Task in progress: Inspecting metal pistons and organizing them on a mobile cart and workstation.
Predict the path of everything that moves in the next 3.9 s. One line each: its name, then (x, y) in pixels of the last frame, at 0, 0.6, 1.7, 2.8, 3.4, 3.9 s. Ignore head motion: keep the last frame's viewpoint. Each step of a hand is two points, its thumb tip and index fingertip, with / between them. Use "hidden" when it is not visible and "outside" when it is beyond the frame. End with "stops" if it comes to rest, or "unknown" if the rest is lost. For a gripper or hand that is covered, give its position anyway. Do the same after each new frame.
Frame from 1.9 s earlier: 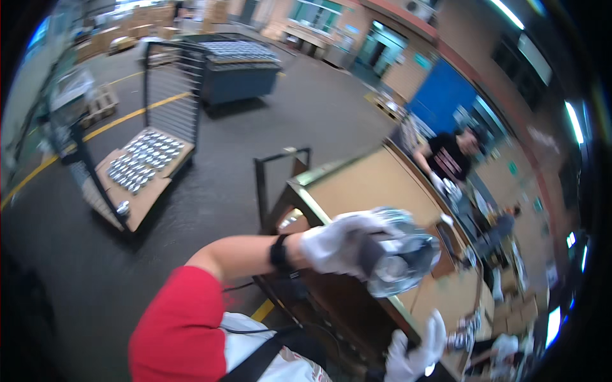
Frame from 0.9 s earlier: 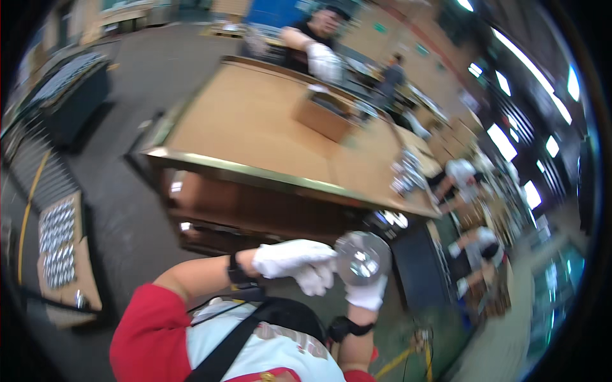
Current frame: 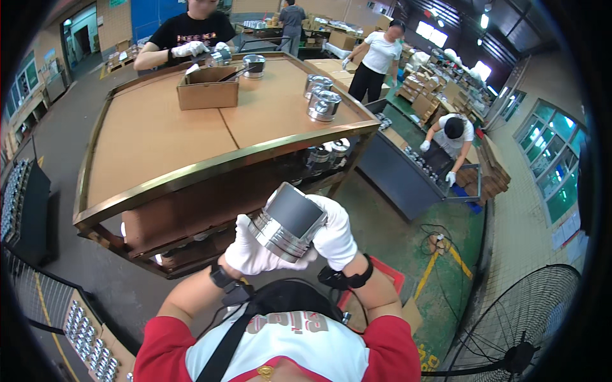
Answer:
silver metal piston: (288, 223) (241, 220) (232, 225) (187, 248) (162, 256) (238, 216)
left hand: (233, 214)/(308, 224) (203, 243)/(244, 206) (188, 254)/(245, 214) (181, 270)/(202, 208) (153, 271)/(162, 210) (242, 262)/(224, 182)
right hand: (307, 222)/(297, 205) (255, 256)/(278, 189) (243, 267)/(263, 193) (218, 291)/(223, 228) (192, 286)/(178, 219) (237, 245)/(233, 222)

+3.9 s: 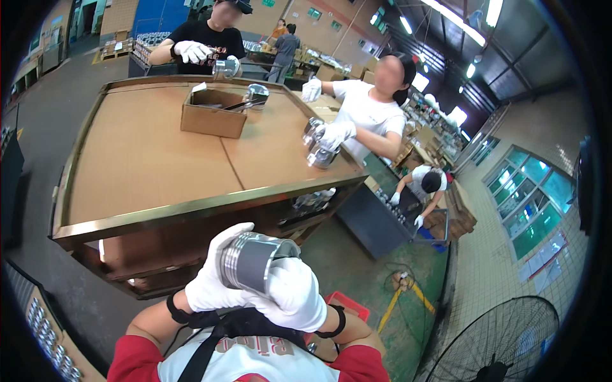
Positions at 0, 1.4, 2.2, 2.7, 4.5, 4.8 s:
left hand: (258, 307)/(241, 227) (227, 318)/(205, 308) outside (218, 360)/(199, 352) (322, 207)/(333, 193) (312, 205)/(308, 186)
right hand: (253, 291)/(254, 269) (295, 196)/(288, 172) (185, 220)/(208, 208) (284, 225)/(284, 210) (355, 334)/(346, 338) (338, 318)/(333, 319)

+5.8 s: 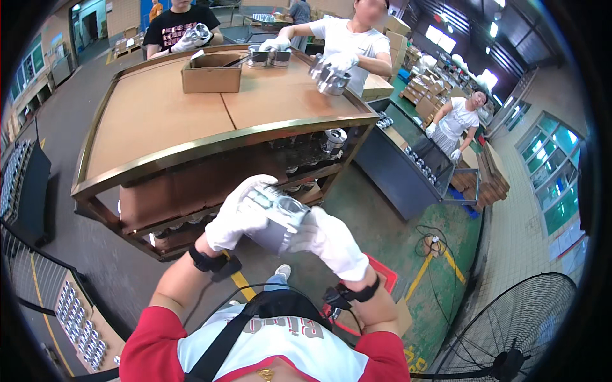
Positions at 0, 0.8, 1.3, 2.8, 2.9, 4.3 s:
silver metal piston: (274, 219) (323, 200) (317, 183) (287, 185) (286, 184) (274, 164)
left hand: (264, 222)/(274, 183) (304, 240)/(285, 196) (283, 177)/(293, 186) (231, 159)/(297, 164) (230, 162)/(295, 163) (274, 204)/(254, 145)
right hand: (316, 211)/(292, 209) (350, 175)/(329, 176) (337, 155)/(317, 158) (286, 221)/(326, 158) (286, 221)/(326, 156) (281, 202)/(313, 138)

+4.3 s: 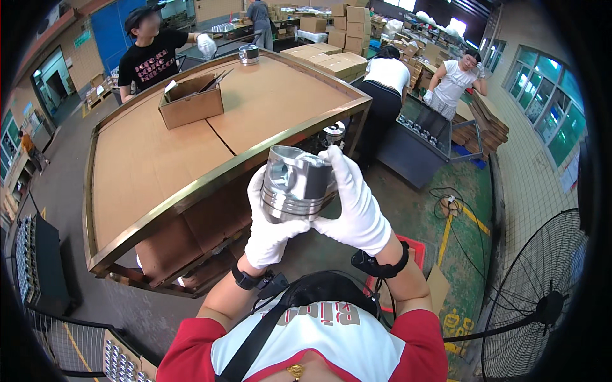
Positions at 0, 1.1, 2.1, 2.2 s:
silver metal piston: (295, 184) (237, 217) (329, 81) (333, 81)
left hand: (308, 227)/(267, 168) (217, 200)/(244, 173) (293, 189)/(274, 160) (289, 194)/(269, 167)
right hand: (311, 219)/(331, 149) (273, 254)/(276, 177) (319, 77)/(320, 76) (317, 77)/(318, 75)

